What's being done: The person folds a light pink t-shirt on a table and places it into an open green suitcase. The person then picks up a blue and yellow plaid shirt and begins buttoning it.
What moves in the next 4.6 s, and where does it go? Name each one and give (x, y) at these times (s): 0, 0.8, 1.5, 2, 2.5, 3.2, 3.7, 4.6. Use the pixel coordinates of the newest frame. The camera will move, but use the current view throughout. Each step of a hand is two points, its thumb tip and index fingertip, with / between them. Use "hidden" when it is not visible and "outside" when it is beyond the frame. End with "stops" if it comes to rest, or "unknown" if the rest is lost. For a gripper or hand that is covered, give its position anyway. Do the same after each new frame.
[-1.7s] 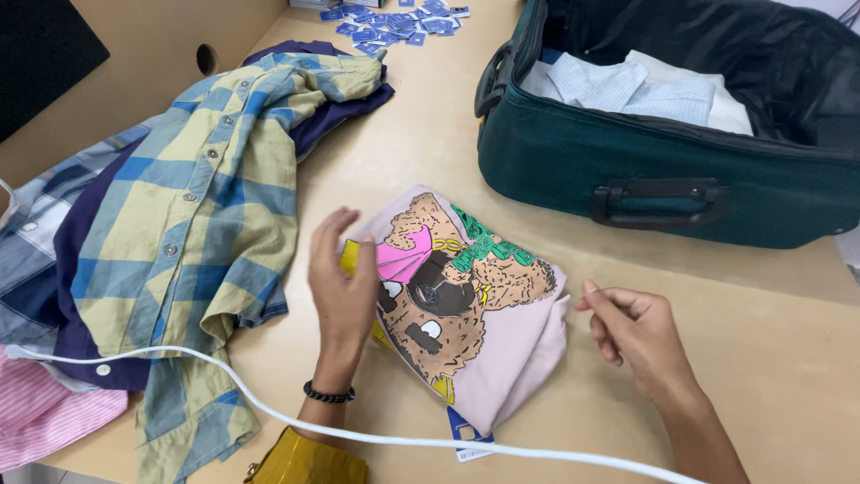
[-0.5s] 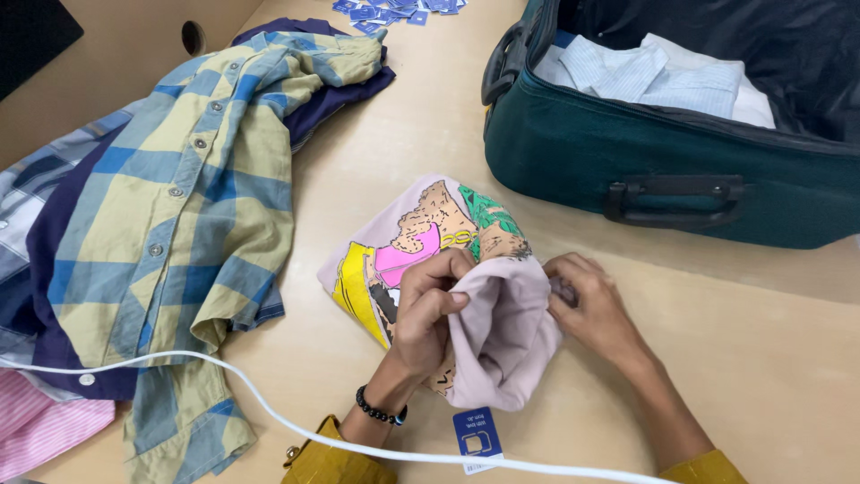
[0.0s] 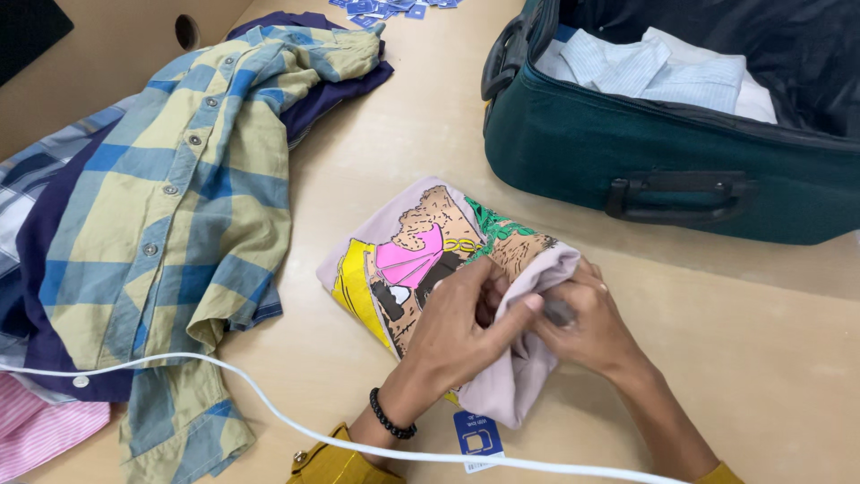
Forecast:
light pink t-shirt with cartoon bear print: (446, 285) (444, 288) (432, 285) (450, 288) (454, 288) (449, 294) (465, 299) (529, 278)
left hand: (523, 309)/(497, 295) (484, 297)/(475, 279) (473, 302)/(470, 283) (553, 334)/(523, 314) (555, 384)/(553, 304) (426, 257)/(402, 216) (392, 236)/(360, 241) (455, 237)/(444, 203)
right hand: (524, 312)/(526, 288) (517, 315)/(517, 302) (498, 308)/(497, 273) (562, 251)/(548, 251) (561, 254)/(574, 228) (491, 332)/(504, 274) (562, 320)/(550, 347) (591, 307)/(603, 266)

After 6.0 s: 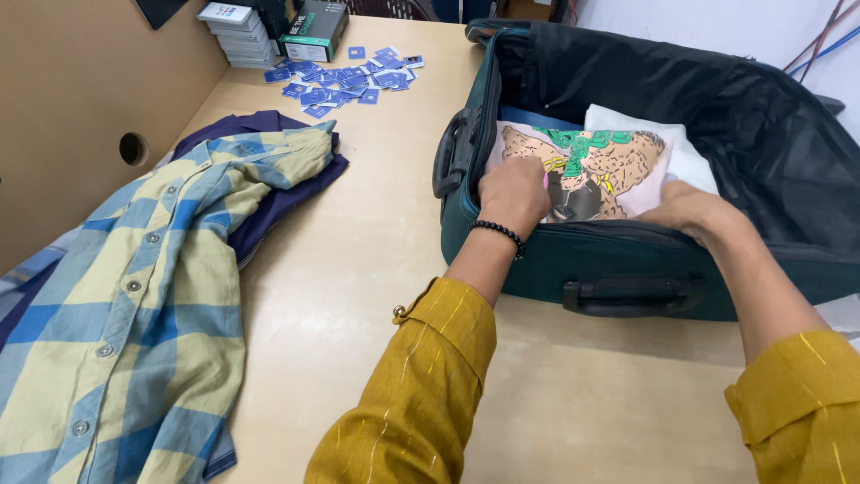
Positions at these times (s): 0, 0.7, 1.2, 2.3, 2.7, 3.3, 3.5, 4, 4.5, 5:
blue and yellow plaid shirt: (137, 312) (137, 312) (137, 312) (463, 375) (474, 409) (449, 390) (453, 418) (470, 407) (457, 410) (462, 416)
left hand: (534, 181)/(535, 175) (577, 163)/(570, 162) (299, 310)/(297, 277) outside (418, 413)/(385, 360) (367, 401)/(367, 371) (454, 442)/(459, 410) (444, 426)/(457, 417) (470, 440)/(432, 417) (456, 431)/(452, 419)
right hand: (615, 222)/(636, 200) (671, 160)/(682, 165) (562, 344)/(573, 314) (559, 389)/(539, 365) (555, 427)/(536, 409) (476, 392)/(493, 412) (496, 376)/(486, 393) (466, 398)/(462, 393) (469, 411)/(470, 409) (466, 410)/(467, 405)

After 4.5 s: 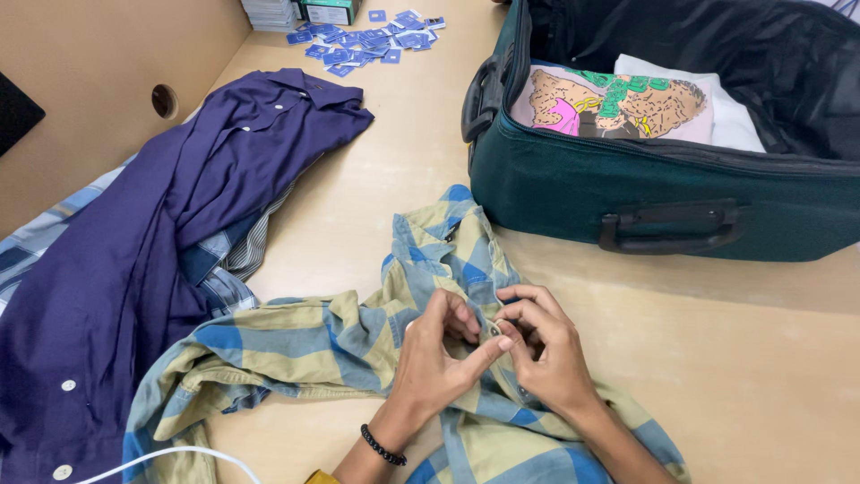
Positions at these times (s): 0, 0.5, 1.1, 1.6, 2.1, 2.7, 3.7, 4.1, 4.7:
left hand: (508, 338)/(469, 321) (493, 334)/(487, 328) (492, 330)/(490, 327) (490, 336)/(488, 329) (490, 335)/(488, 331) (456, 303)/(442, 290) (484, 313)/(481, 323) (480, 309)/(473, 327) (489, 322)/(483, 321)
right hand: (502, 325)/(503, 323) (500, 321)/(501, 318) (503, 316)/(505, 318) (497, 326)/(495, 337) (501, 330)/(497, 333) (556, 277)/(553, 273) (493, 323)/(499, 313) (488, 325)/(495, 320) (503, 312)/(501, 313)

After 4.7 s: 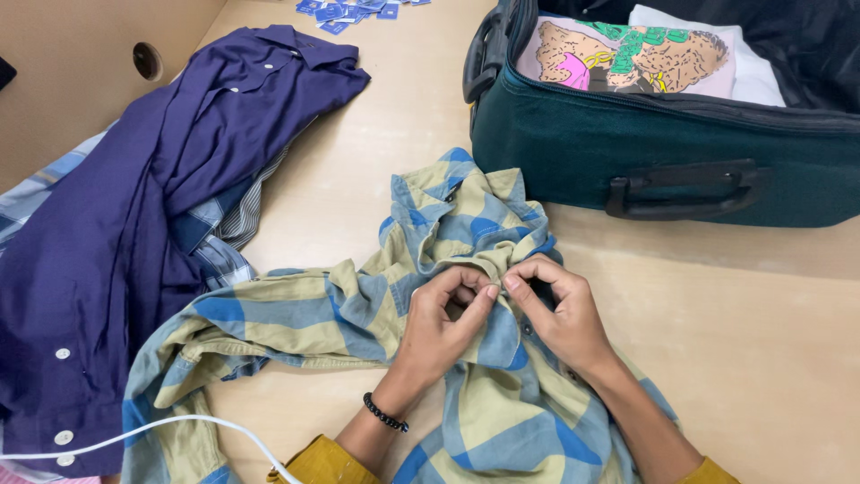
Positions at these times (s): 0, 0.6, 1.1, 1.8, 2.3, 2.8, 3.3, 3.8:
blue and yellow plaid shirt: (486, 331) (488, 336) (485, 323) (503, 339) (488, 333) (489, 335) (483, 324) (475, 328)
left hand: (493, 292)/(487, 292) (492, 305)/(490, 299) (448, 267)/(446, 270) (495, 321)/(477, 318) (488, 288)/(488, 289) (491, 299)/(487, 297) (454, 265)/(453, 268) (449, 263)/(452, 264)
right hand: (508, 283)/(505, 284) (505, 296)/(508, 307) (565, 247)/(574, 235) (506, 285)/(506, 272) (499, 285)/(501, 272) (507, 290)/(502, 296) (545, 251)/(547, 238) (493, 318)/(500, 308)

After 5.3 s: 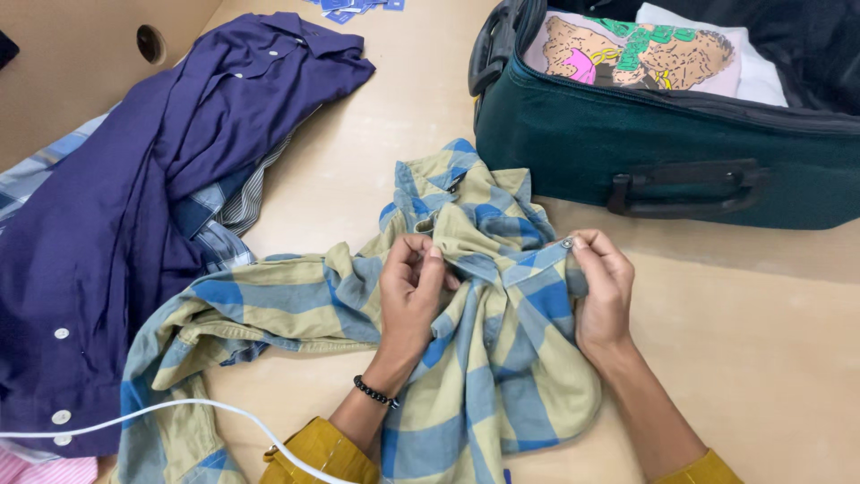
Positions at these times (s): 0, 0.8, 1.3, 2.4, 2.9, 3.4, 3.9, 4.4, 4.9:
left hand: (438, 250)/(439, 253) (469, 270)/(449, 261) (475, 279)/(472, 276) (437, 249)/(436, 251) (439, 248)/(426, 246) (475, 280)/(469, 275) (486, 289)/(475, 275) (474, 284)/(471, 276) (471, 292)/(471, 287)
right hand: (578, 240)/(562, 243) (505, 282)/(511, 271) (489, 281)/(489, 268) (519, 256)/(524, 237) (481, 291)/(494, 288) (490, 276)/(496, 262) (498, 272)/(498, 262) (492, 278)/(493, 268) (494, 289)/(492, 278)

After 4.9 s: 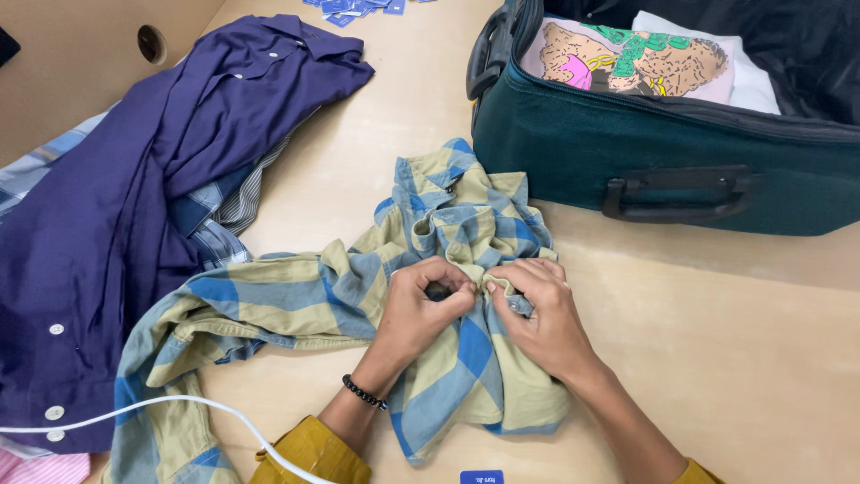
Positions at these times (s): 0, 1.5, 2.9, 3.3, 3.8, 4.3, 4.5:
left hand: (469, 294)/(469, 288) (471, 285)/(469, 285) (472, 287)/(469, 281) (491, 294)/(479, 292) (463, 268)/(443, 278) (474, 274)/(480, 275) (469, 273)/(476, 279)
right hand: (493, 291)/(490, 280) (493, 285)/(494, 273) (490, 283)/(497, 274) (493, 280)/(500, 266) (518, 260)/(517, 258) (488, 278)/(489, 270) (490, 278)/(489, 273)

